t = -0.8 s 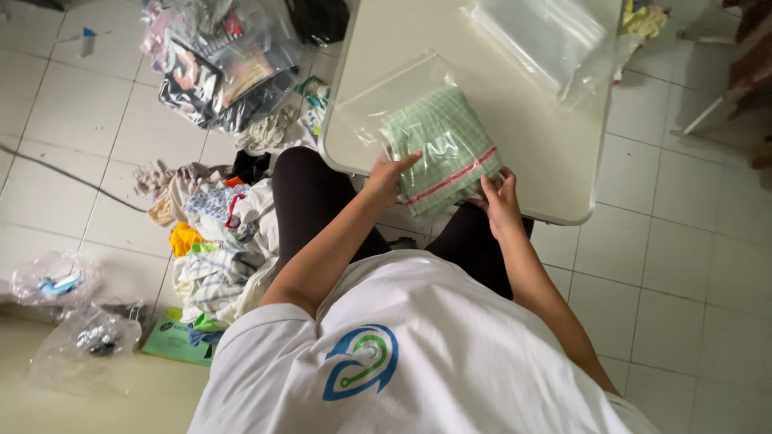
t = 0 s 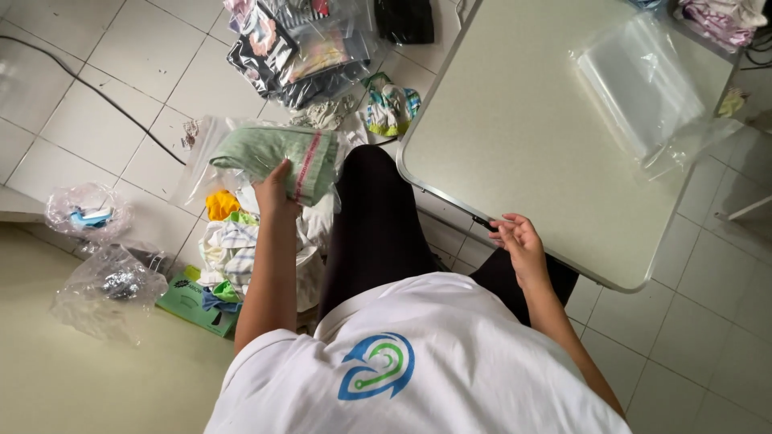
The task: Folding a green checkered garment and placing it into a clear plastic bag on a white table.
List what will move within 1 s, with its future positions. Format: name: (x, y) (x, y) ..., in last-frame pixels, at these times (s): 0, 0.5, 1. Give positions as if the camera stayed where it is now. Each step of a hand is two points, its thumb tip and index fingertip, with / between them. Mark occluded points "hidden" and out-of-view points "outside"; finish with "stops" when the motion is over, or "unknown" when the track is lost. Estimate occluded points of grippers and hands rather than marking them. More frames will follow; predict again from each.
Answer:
green checkered garment in clear plastic bag: (273, 162) (370, 16) (355, 132)
left hand: (293, 156)/(271, 167) (378, 30)/(370, 38) (369, 157)/(366, 141)
right hand: (502, 226)/(506, 216) (532, 253)/(530, 246) (534, 262)/(530, 257)

